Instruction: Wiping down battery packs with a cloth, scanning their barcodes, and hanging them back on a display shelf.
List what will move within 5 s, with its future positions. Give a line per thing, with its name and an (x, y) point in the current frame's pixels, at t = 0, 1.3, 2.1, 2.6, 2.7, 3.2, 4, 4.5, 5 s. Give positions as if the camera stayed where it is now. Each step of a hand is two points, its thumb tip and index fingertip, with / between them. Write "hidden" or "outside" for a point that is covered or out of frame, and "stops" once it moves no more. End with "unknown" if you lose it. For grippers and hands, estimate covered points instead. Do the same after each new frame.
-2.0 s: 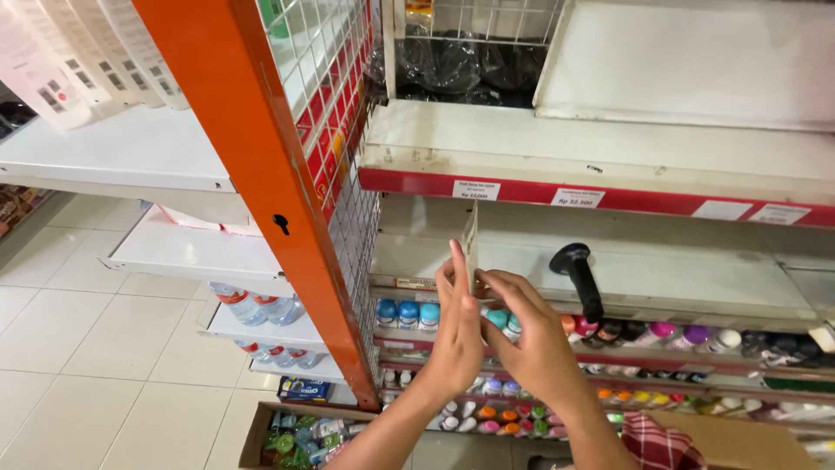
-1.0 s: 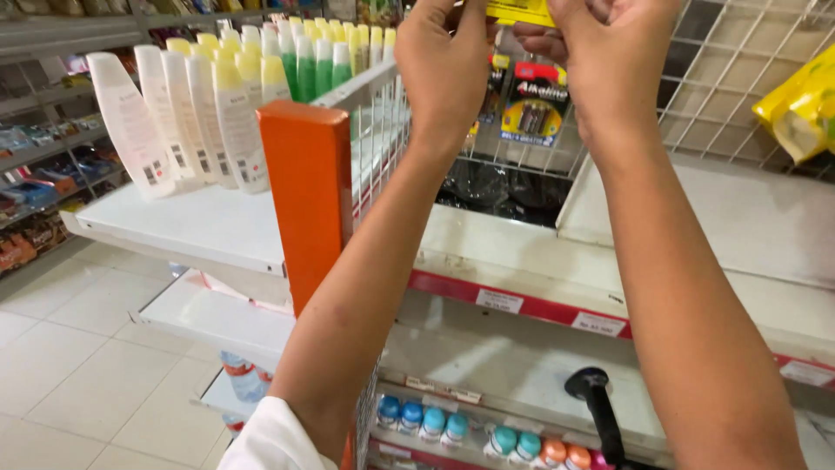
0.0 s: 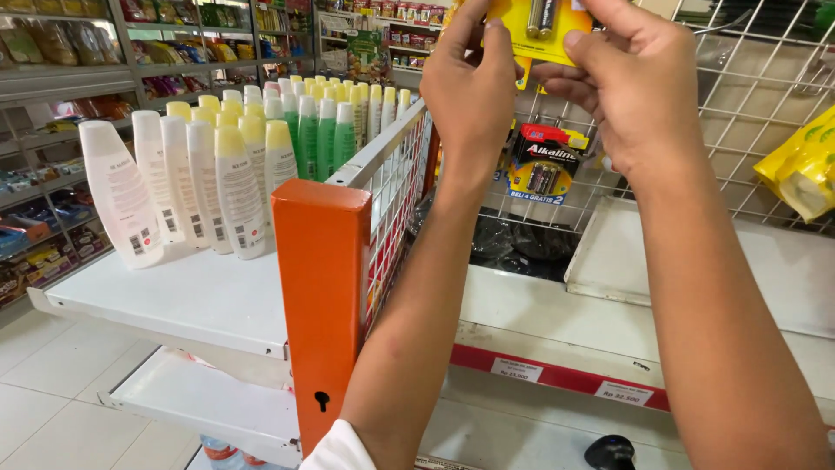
yellow and black Alkaline battery pack: (538, 23) (518, 60) hidden hidden hidden hidden hidden hidden hidden
left hand: (496, 26)/outside (482, 66)/(481, 43) outside outside outside outside outside outside outside
right hand: (576, 39)/outside (566, 105)/(549, 90) outside outside outside outside outside outside outside

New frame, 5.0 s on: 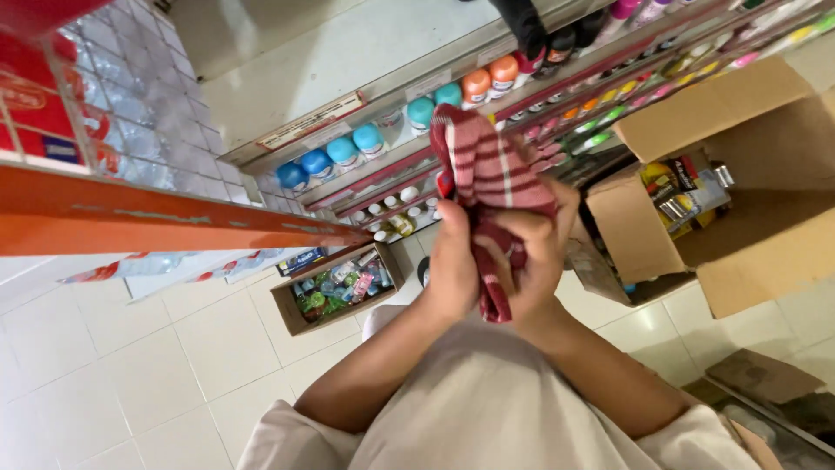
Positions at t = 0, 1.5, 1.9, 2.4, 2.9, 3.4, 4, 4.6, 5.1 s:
yellow and black Alkaline battery pack: (445, 185) (425, 223) (445, 260) (426, 194) (395, 208) (464, 186) (436, 190) (440, 225) (449, 216)
red plaid cloth: (491, 189) (454, 260) (491, 202) (472, 229) (464, 258) (489, 222) (518, 197) (500, 195) (505, 160)
left hand: (445, 207)/(500, 181) (351, 243)/(401, 152) (433, 319)/(448, 193) (391, 262)/(426, 151) (339, 274)/(377, 140) (417, 235)/(497, 178) (426, 194)/(471, 151) (425, 193)/(471, 172) (408, 191)/(460, 188)
right hand: (490, 225)/(512, 212) (425, 267)/(420, 248) (467, 225)/(480, 212) (447, 253)/(448, 239) (439, 274)/(442, 267) (458, 238)/(465, 225) (491, 205)/(504, 192) (484, 221)/(489, 202) (500, 168)/(507, 156)

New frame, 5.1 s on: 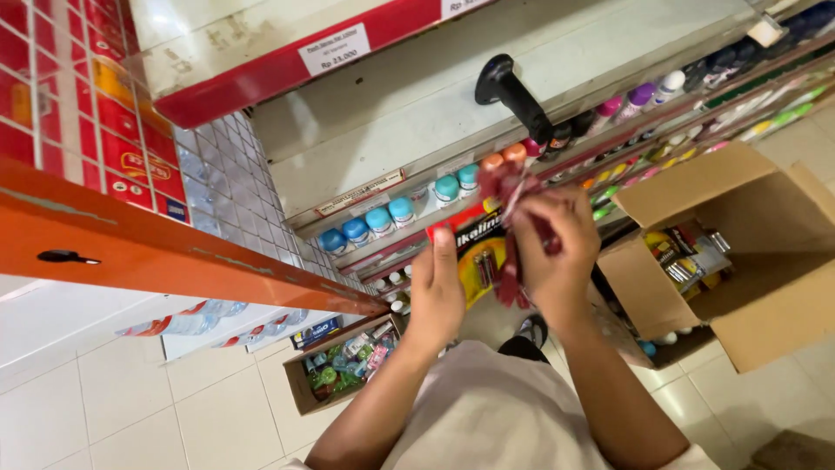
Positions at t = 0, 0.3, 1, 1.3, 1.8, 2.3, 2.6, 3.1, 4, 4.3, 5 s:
yellow and black Alkaline battery pack: (475, 255) (492, 263) (552, 221) (599, 211) (645, 207) (619, 162) (602, 172) (487, 195) (380, 193) (370, 194) (364, 201)
red plaid cloth: (517, 215) (520, 272) (667, 163) (722, 128) (818, 80) (756, 177) (651, 233) (637, 231) (585, 221) stops
black handheld barcode scanner: (513, 95) (513, 95) (513, 95) (513, 95) (513, 95) (513, 95) (513, 95) (498, 91) (518, 284) (491, 276) (477, 88)
left hand: (441, 232)/(483, 231) (469, 218)/(445, 190) (541, 201)/(580, 197) (601, 200)/(610, 179) (626, 206)/(658, 202) (608, 173)/(616, 162) (614, 198)/(603, 174) (502, 217)/(489, 199) (392, 225)/(382, 196) (381, 226)/(371, 200) (375, 230)/(370, 203)
right hand: (517, 213)/(522, 203) (503, 253)/(507, 232) (578, 211)/(595, 196) (627, 188)/(643, 172) (706, 131)/(717, 118) (724, 188)/(736, 175) (635, 254)/(633, 244) (503, 94)/(515, 62) (502, 322)/(504, 296) (474, 314)/(478, 274) (478, 98)/(485, 94)

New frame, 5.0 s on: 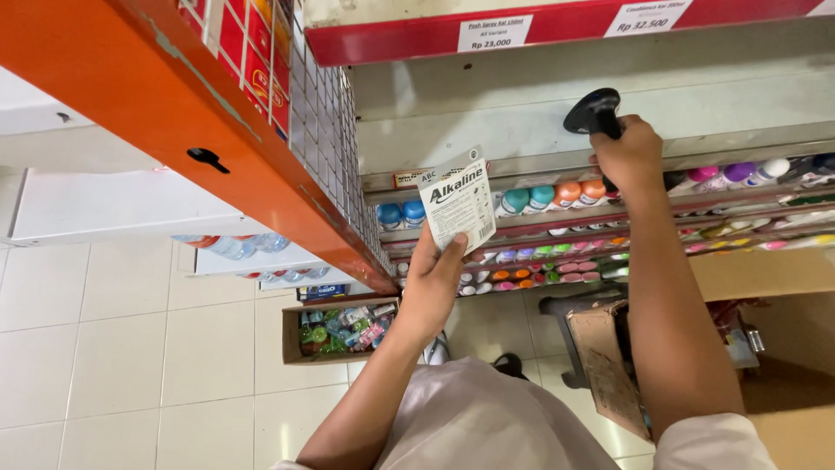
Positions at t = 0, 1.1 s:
yellow and black Alkaline battery pack: (458, 204) (578, 94)
left hand: (461, 237)/(462, 206) (501, 171)/(484, 118)
right hand: (598, 134)/(605, 132) (632, 145)/(614, 113)

